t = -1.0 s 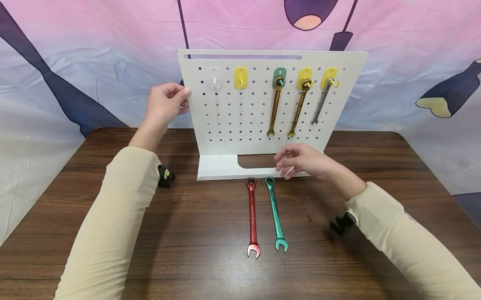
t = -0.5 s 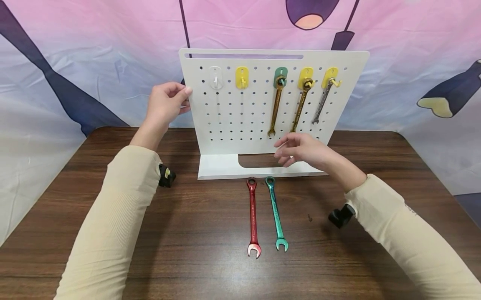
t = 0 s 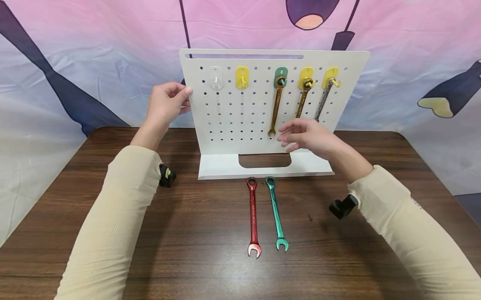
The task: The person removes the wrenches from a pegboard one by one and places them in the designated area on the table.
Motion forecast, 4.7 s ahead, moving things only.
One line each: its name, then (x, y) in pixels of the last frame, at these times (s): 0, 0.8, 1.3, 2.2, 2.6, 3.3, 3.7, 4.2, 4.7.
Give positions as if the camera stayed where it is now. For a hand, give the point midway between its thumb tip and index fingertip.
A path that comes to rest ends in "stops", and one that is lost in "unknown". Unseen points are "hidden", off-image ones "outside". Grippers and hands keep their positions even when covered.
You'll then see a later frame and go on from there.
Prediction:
gold combination wrench: (277, 107) (277, 107) (277, 107) (274, 109) (276, 112) (280, 116) (280, 117) (283, 119) (284, 122)
right hand: (275, 135) (280, 108) (279, 102) (275, 102) (275, 105) (277, 109) (277, 112) stops

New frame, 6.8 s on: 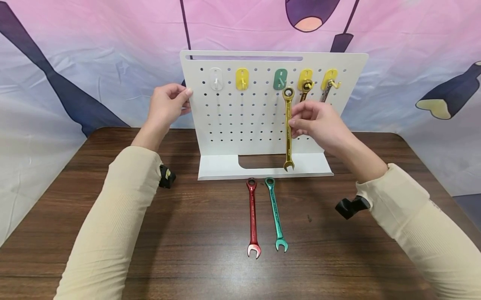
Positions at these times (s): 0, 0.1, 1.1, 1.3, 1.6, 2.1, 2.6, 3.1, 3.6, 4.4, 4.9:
gold combination wrench: (289, 129) (289, 132) (295, 158) (295, 161) (295, 170) (295, 184) (296, 193) (298, 202) (299, 209) stops
right hand: (284, 120) (284, 122) (289, 148) (289, 152) (291, 161) (290, 174) (291, 183) (291, 191) (292, 197) stops

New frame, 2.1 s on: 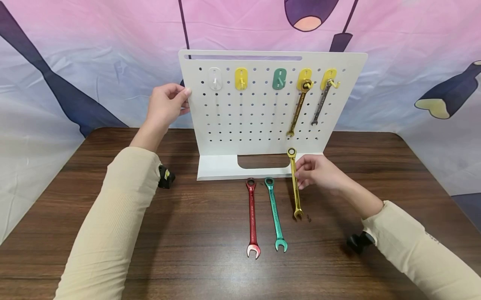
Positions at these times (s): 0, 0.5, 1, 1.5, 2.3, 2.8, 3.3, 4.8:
gold combination wrench: (295, 184) (295, 193) (297, 202) (299, 208) stops
right hand: (290, 174) (290, 183) (291, 191) (292, 197) (291, 198) (292, 198) (294, 196) (293, 181)

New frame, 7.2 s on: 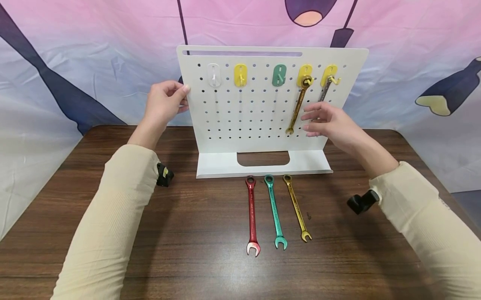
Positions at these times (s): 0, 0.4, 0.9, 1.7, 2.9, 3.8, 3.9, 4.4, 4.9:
shiny gold combination wrench: (298, 106) (298, 106) (298, 106) (301, 112) (306, 117) (307, 119) (307, 119) (308, 119) (311, 120)
right hand: (298, 117) (298, 107) (297, 102) (297, 108) (301, 112) (301, 113) (302, 113) (303, 112) (305, 110)

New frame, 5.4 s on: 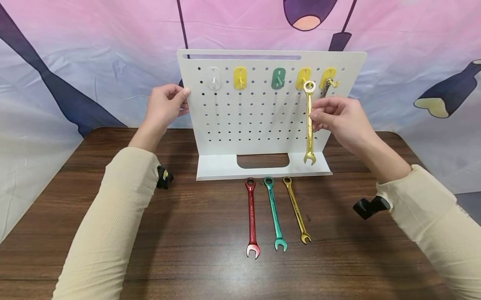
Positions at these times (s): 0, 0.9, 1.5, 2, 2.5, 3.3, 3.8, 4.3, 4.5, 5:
shiny gold combination wrench: (310, 122) (310, 122) (310, 119) (314, 120) (316, 128) (319, 156) (318, 180) (320, 198) (320, 203) (320, 207)
right hand: (304, 111) (305, 108) (305, 105) (309, 108) (311, 115) (314, 144) (313, 168) (313, 186) (313, 192) (311, 196)

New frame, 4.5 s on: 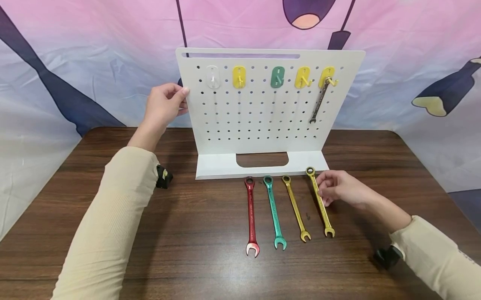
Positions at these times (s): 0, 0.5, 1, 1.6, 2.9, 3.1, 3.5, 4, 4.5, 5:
right hand: (312, 190) (310, 194) (311, 195) (313, 195) (314, 180) (313, 177) (314, 166) (315, 157) (316, 146) (318, 134)

